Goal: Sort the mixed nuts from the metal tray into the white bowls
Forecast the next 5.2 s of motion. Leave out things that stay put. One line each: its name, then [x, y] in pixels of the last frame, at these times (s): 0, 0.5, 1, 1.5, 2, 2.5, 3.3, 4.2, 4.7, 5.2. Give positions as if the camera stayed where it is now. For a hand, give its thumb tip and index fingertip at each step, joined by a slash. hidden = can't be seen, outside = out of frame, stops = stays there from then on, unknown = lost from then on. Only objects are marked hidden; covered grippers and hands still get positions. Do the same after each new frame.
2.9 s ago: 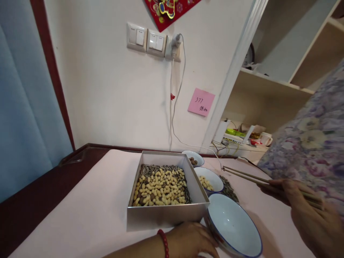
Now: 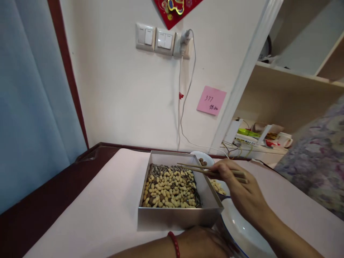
pair of wooden chopsticks: [212, 171] [181, 166] [181, 166] [185, 166] [280, 176] [253, 174] [196, 166] [289, 182] [217, 170] [191, 170]
right hand: [219, 165]/[212, 171] [183, 156]/[183, 166] [184, 156]/[184, 166] [192, 155]/[189, 164] [299, 169]/[280, 172] [274, 168]/[256, 171] [201, 157]/[198, 166] [305, 175]/[291, 178] [223, 165]/[216, 169] [193, 168]/[195, 176]

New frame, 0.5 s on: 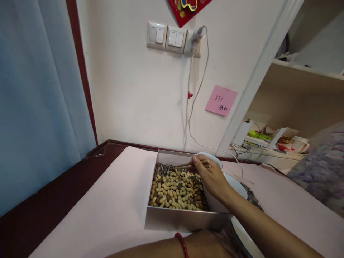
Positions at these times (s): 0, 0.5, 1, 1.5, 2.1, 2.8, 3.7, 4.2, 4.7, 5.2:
pair of wooden chopsticks: [190, 166] [190, 166] [194, 166] [301, 184] [269, 179] [205, 167] [311, 191] [229, 173] [200, 171] [229, 177]
right hand: [193, 157]/[192, 167] [194, 157]/[192, 167] [202, 156]/[198, 165] [326, 178]/[301, 179] [295, 174]/[273, 176] [211, 159]/[207, 167] [332, 185]/[312, 187] [235, 168]/[227, 172] [203, 169]/[204, 178] [234, 177]/[229, 182]

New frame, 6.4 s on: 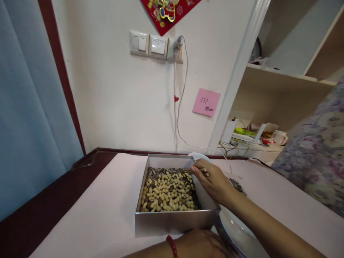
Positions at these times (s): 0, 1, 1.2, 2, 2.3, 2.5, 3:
pair of wooden chopsticks: [191, 171] [190, 171] [195, 171] [297, 190] [293, 190] [247, 183] [195, 169]
right hand: [191, 167]/[193, 175] [193, 167]/[196, 176] [198, 167]/[201, 177] [307, 188]/[289, 187] [305, 188]/[287, 188] [257, 179]/[247, 185] [197, 160]/[199, 171]

